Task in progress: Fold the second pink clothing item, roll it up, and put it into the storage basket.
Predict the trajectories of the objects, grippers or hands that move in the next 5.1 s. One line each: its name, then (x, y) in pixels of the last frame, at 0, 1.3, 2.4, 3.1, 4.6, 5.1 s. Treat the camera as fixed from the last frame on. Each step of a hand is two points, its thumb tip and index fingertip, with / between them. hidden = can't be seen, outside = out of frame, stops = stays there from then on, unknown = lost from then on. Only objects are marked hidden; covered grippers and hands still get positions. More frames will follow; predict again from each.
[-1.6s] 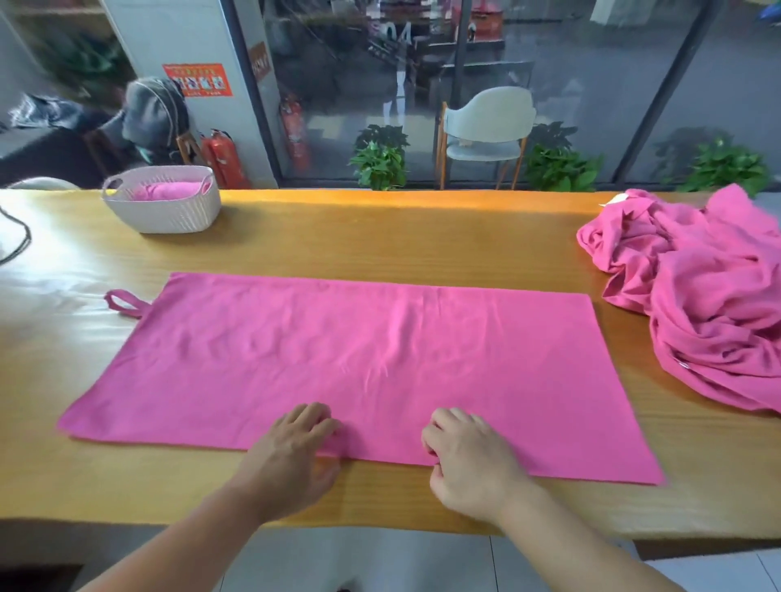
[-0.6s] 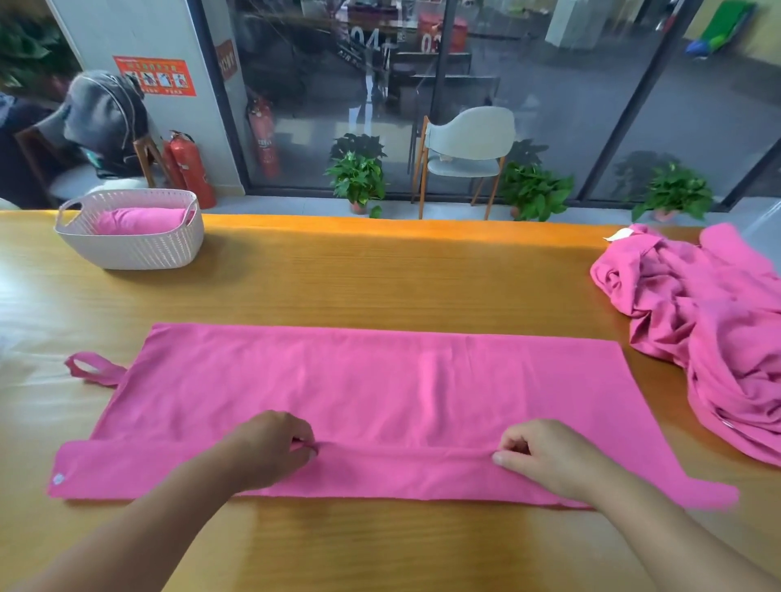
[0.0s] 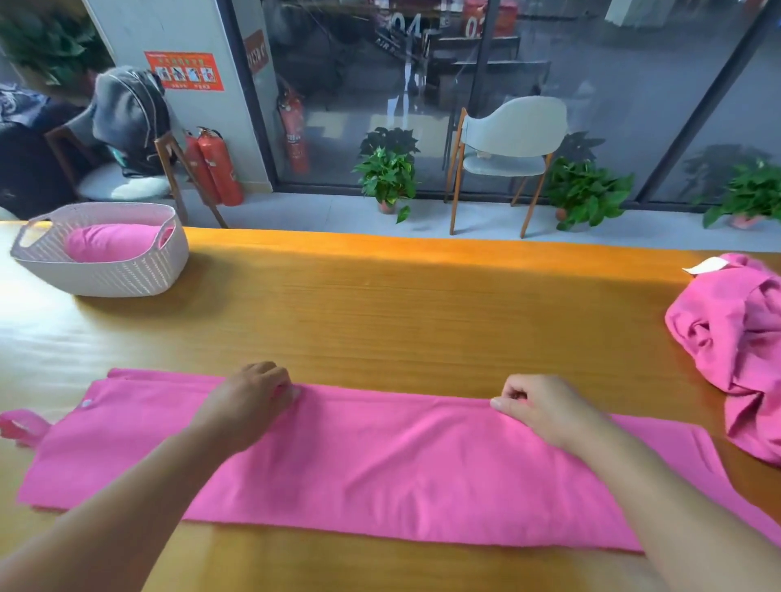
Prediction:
left hand: (297, 391)/(282, 400) (151, 385)/(150, 390) (173, 391)/(160, 347) (258, 381)/(268, 350) (593, 457)/(571, 405) (615, 473)/(583, 406)
right hand: (489, 401)/(510, 410) (261, 425)/(268, 426) (210, 382)/(254, 343) (262, 387)/(293, 353) (608, 454)/(610, 405) (699, 474)/(707, 435)

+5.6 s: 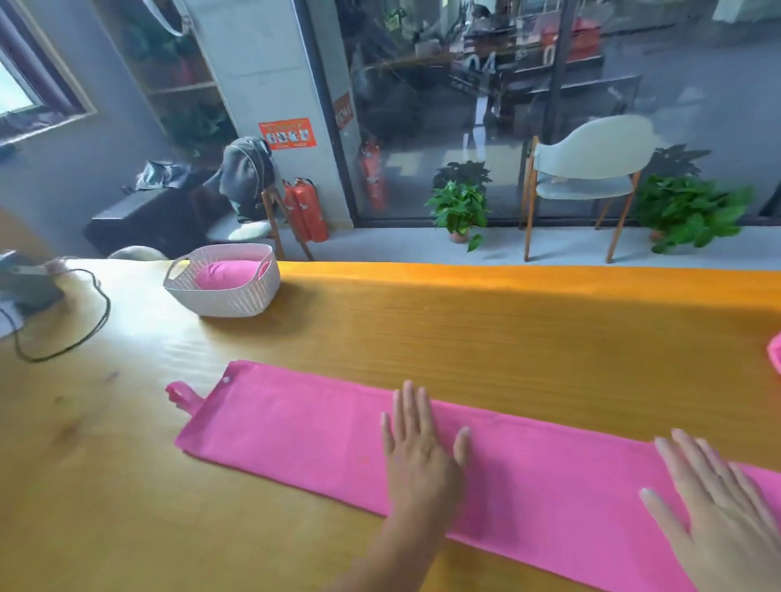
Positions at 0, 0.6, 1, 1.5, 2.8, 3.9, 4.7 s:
pink cloth with hanging loop: (506, 486) (546, 474) (552, 474) (526, 491) (451, 454) (457, 516) (461, 502)
left hand: (456, 427)/(410, 393) (447, 358)/(402, 338) (525, 361)/(496, 325) (520, 404)/(493, 357) (479, 433)/(458, 387) outside outside
right hand: (635, 479)/(655, 443) (610, 504)/(615, 467) (547, 504)/(579, 486) (572, 583)/(588, 533) (439, 554)/(466, 489) outside outside

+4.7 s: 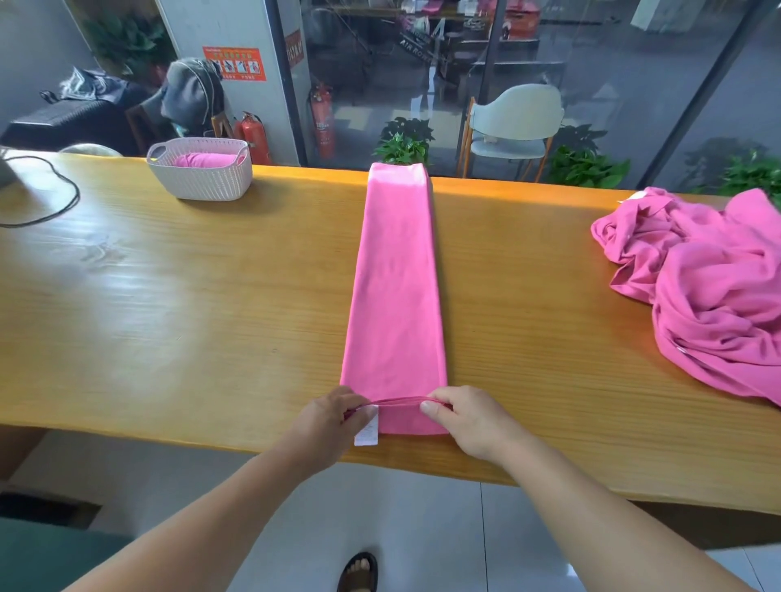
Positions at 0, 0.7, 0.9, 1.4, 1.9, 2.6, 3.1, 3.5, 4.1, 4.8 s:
pink cloth with hanging loop: (397, 287) (396, 285) (396, 286) (395, 281) (394, 281) (392, 273) (389, 268) (390, 263) (391, 256) (394, 250)
left hand: (373, 405)/(369, 421) (386, 441)/(382, 423) (377, 427)/(377, 422) (368, 387)/(379, 387) (371, 406)/(380, 413) (379, 371)/(386, 369) (377, 410)/(371, 399) (388, 363)/(382, 365) (385, 352)/(386, 355) (391, 327)/(395, 328)
right hand: (422, 401)/(434, 420) (417, 420)/(419, 426) (410, 438)/(421, 425) (416, 397)/(423, 400) (424, 411)/(419, 414) (408, 375)/(410, 371) (405, 371)/(412, 382) (405, 369)/(411, 369) (409, 352)/(408, 346) (407, 339)/(406, 334)

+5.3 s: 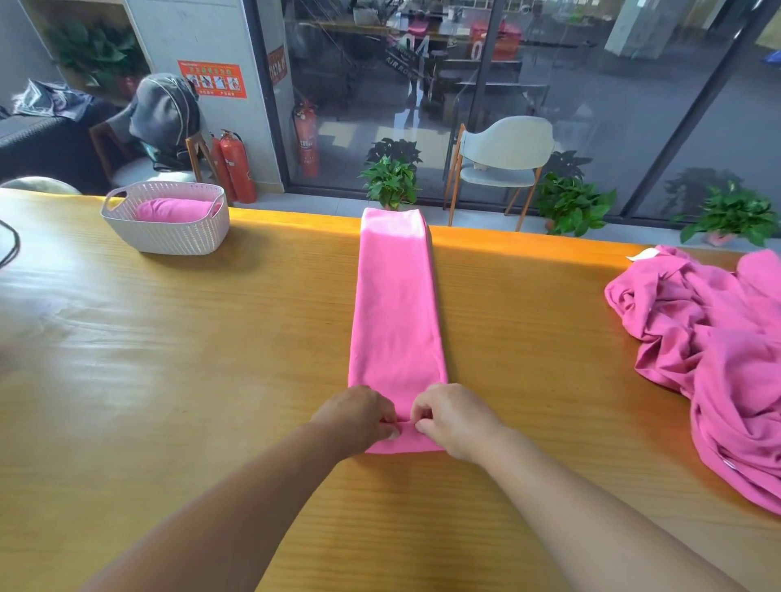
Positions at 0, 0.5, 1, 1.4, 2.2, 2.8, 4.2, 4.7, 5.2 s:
pink cloth with hanging loop: (397, 330) (396, 321) (396, 309) (398, 301) (399, 287) (395, 277) (389, 283) stops
left hand: (397, 428)/(397, 423) (400, 405)/(396, 402) (391, 397)/(392, 393) (399, 381)/(393, 368) (390, 333)/(385, 338) (388, 317)/(390, 321) (387, 345)/(381, 317) (383, 329)/(375, 322) (386, 341)/(383, 310)
right hand: (417, 418)/(412, 422) (410, 424)/(409, 408) (404, 397)/(402, 388) (408, 384)/(409, 371) (407, 358)/(404, 344) (402, 326)/(404, 326) (404, 343)/(403, 331) (401, 336)/(397, 314) (406, 343)/(406, 328)

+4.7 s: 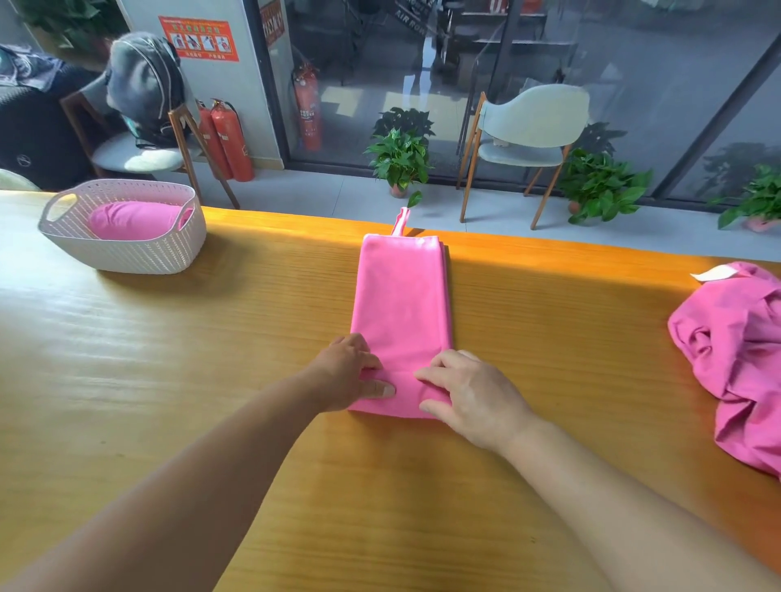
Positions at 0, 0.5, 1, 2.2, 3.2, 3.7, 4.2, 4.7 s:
pink cloth with hanging loop: (400, 332) (398, 333) (391, 324) (390, 345) (373, 344) (373, 350) (379, 338) (372, 321)
left hand: (393, 389)/(383, 371) (396, 408)/(393, 360) (389, 356)/(383, 347) (380, 364)/(375, 341) (379, 363)/(366, 334) (373, 375)/(362, 343) (380, 353)/(374, 311) (367, 312)/(353, 307)
right hand: (417, 404)/(411, 369) (422, 407)/(422, 383) (420, 393)/(416, 351) (406, 399)/(407, 364) (406, 370)/(404, 346) (396, 379)/(393, 336) (400, 358)/(388, 328) (394, 343)/(382, 284)

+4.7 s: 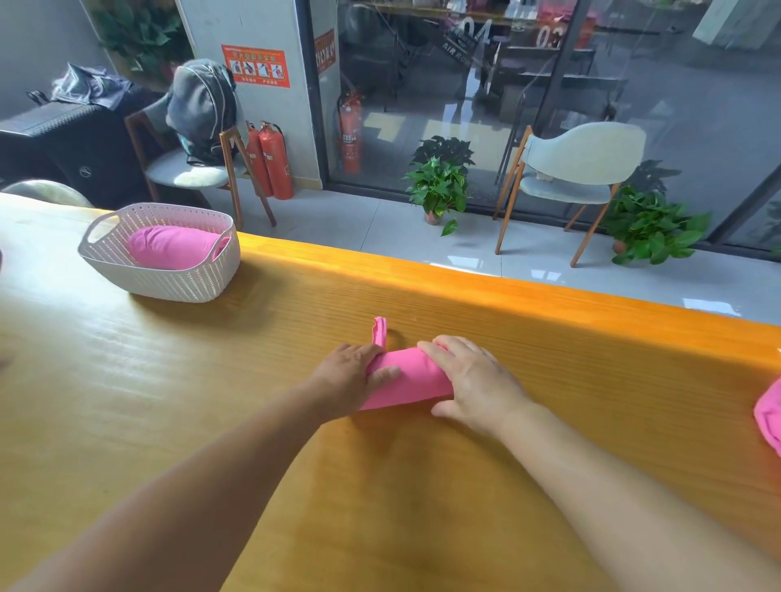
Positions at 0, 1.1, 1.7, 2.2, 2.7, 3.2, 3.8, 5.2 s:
pink cloth with hanging loop: (405, 377) (371, 349) (341, 403) (345, 475) (351, 483) (352, 399) (294, 380) (141, 244)
left hand: (400, 369)/(384, 357) (388, 366)/(377, 358) (356, 424)/(340, 391) (329, 507)/(371, 435) (332, 516)/(374, 465) (360, 418)/(373, 394) (318, 376)/(297, 366) (92, 234)/(105, 234)
right hand: (428, 405)/(418, 336) (423, 359)/(408, 386) (408, 387)/(404, 389) (400, 386)/(398, 387) (414, 406)/(427, 412) (388, 374)/(392, 386) (333, 375)/(310, 402) (170, 236)/(174, 251)

